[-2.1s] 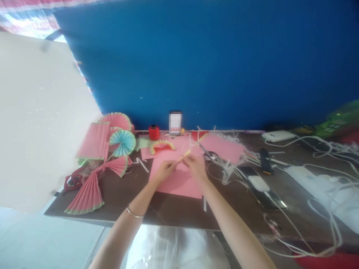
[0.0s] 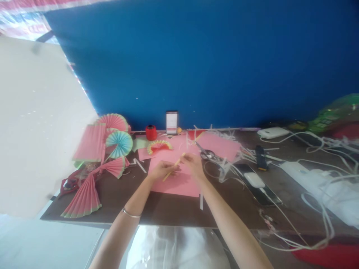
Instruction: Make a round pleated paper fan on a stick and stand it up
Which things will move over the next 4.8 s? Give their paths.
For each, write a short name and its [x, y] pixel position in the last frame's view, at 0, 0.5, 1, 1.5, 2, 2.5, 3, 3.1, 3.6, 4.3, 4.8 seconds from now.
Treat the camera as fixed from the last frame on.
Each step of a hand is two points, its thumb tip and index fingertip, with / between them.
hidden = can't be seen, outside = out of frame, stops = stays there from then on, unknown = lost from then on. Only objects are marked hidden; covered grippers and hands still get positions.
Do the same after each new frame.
yellow paper stick: [174, 167] [174, 166] [176, 165] [179, 160] [184, 156] [182, 154] [176, 154] [176, 154] [173, 154] [171, 160] [171, 160]
left hand: [178, 167]/[180, 168] [178, 164]/[180, 167] [179, 164]/[179, 169] [179, 164]/[179, 168] [173, 157]/[173, 162] [170, 156]/[172, 156] [164, 154]/[166, 156] [165, 154]/[166, 155] [164, 154]/[164, 153] [174, 159]/[174, 161] [170, 157]/[173, 159]
right hand: [180, 156]/[181, 159] [176, 159]/[178, 161] [177, 158]/[179, 160] [181, 154]/[182, 159] [188, 151]/[187, 154] [190, 151]/[190, 153] [188, 153]/[188, 156] [188, 153]/[188, 156] [186, 154]/[188, 153] [175, 168]/[172, 163] [175, 162]/[172, 162]

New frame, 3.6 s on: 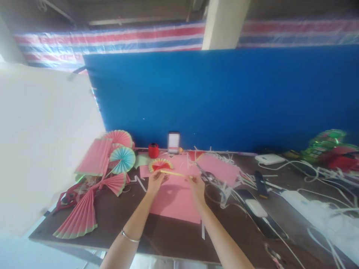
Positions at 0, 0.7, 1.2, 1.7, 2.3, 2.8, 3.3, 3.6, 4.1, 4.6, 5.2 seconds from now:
yellow paper stick: [174, 173] [172, 179] [171, 179] [172, 181] [172, 179] [168, 180] [165, 178] stops
left hand: [165, 172]/[164, 172] [174, 179]/[174, 181] [171, 176]/[173, 179] [171, 176]/[173, 180] [169, 175]/[170, 177] [167, 173]/[168, 176] [162, 170]/[165, 173] [159, 167]/[163, 170] [166, 173]/[169, 175] [164, 171]/[169, 174] [170, 175]/[172, 176]
right hand: [186, 174]/[188, 174] [175, 189]/[173, 183] [176, 182]/[173, 182] [173, 181]/[173, 183] [174, 183]/[175, 187] [175, 184]/[175, 188] [176, 183]/[176, 188] [178, 180]/[178, 186] [175, 183]/[178, 190] [197, 177]/[197, 180] [198, 170]/[195, 176]

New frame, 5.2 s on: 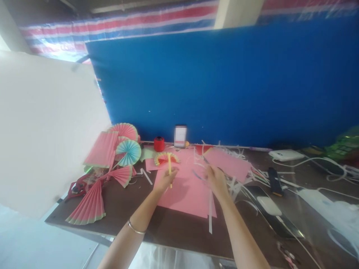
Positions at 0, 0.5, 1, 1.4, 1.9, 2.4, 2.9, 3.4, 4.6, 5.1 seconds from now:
yellow paper stick: [170, 170] [168, 170] [169, 170] [172, 169] [169, 167] [175, 172] [178, 172] [183, 174] [185, 186] [186, 186]
white tape strip: [199, 176] [183, 181] [184, 181] [183, 172] [181, 164] [188, 171] [195, 168] [196, 163] stops
left hand: [176, 169]/[178, 170] [176, 170]/[177, 171] [178, 171]/[178, 171] [181, 176]/[180, 175] [180, 174]/[179, 174] [185, 180]/[184, 180] [178, 170]/[183, 173] [182, 174]/[186, 178] [188, 187]/[187, 187] [190, 189]/[191, 185]
right hand: [206, 166]/[203, 171] [191, 170]/[190, 167] [191, 170]/[190, 167] [193, 170]/[192, 167] [192, 171]/[190, 165] [189, 171]/[189, 170] [194, 168]/[194, 168] [190, 171]/[196, 161] [191, 171]/[197, 166] [190, 171]/[196, 165]

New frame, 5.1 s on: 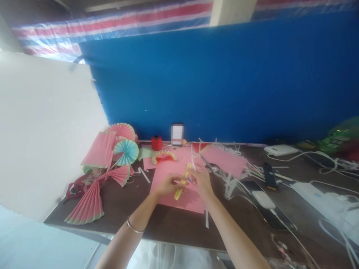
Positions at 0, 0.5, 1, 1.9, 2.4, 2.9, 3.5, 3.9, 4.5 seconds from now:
yellow paper stick: [183, 183] [187, 179] [184, 162] [180, 165] [180, 169] stops
white tape strip: [193, 161] [199, 160] [198, 161] [198, 163] [203, 165] [203, 165] [201, 165] [196, 165] [192, 167]
left hand: [187, 185]/[188, 182] [186, 193]/[186, 177] [173, 168]/[168, 166] [171, 166]/[165, 163] [175, 170]/[169, 165] [178, 171]/[171, 166] [178, 172]/[172, 168] [174, 168]/[170, 169] [174, 169]/[169, 169]

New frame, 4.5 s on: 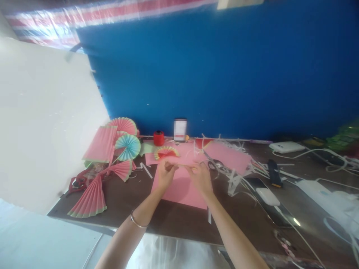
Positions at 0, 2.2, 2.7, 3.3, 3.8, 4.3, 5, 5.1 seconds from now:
yellow paper stick: [182, 166] [174, 162] [170, 162] [168, 160] [167, 161] [165, 160] stops
white tape strip: [196, 164] [183, 166] [179, 165] hidden hidden [186, 166] stops
left hand: [177, 165]/[172, 165] [166, 157]/[166, 161] [172, 160]/[171, 159] [167, 157]/[166, 155] [170, 158]/[171, 158] [172, 159]/[172, 157] [181, 167]/[177, 162] [181, 167]/[177, 163]
right hand: [187, 165]/[188, 167] [185, 170]/[180, 166] unknown

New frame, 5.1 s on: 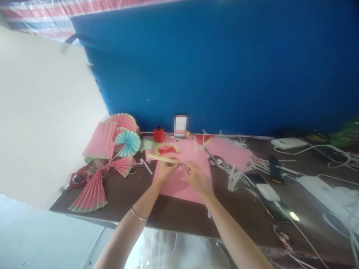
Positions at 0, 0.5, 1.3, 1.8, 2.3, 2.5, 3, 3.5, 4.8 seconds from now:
yellow paper stick: [164, 158] [163, 161] [159, 161] [164, 160] [169, 161] [173, 159] [178, 153] [182, 155] hidden
left hand: [181, 163]/[178, 159] [182, 164]/[179, 161] [175, 160]/[171, 157] [180, 162]/[176, 158] [179, 160]/[180, 161] [176, 157]/[178, 161] [169, 152]/[171, 154] [169, 154]/[170, 156] [182, 169]/[184, 166]
right hand: [184, 166]/[180, 164] [184, 166]/[182, 166] [189, 161]/[186, 160] [189, 161]/[189, 158] [185, 162]/[184, 165] [187, 161]/[186, 164] [195, 158]/[193, 163] [200, 156]/[198, 158] [186, 167]/[180, 165]

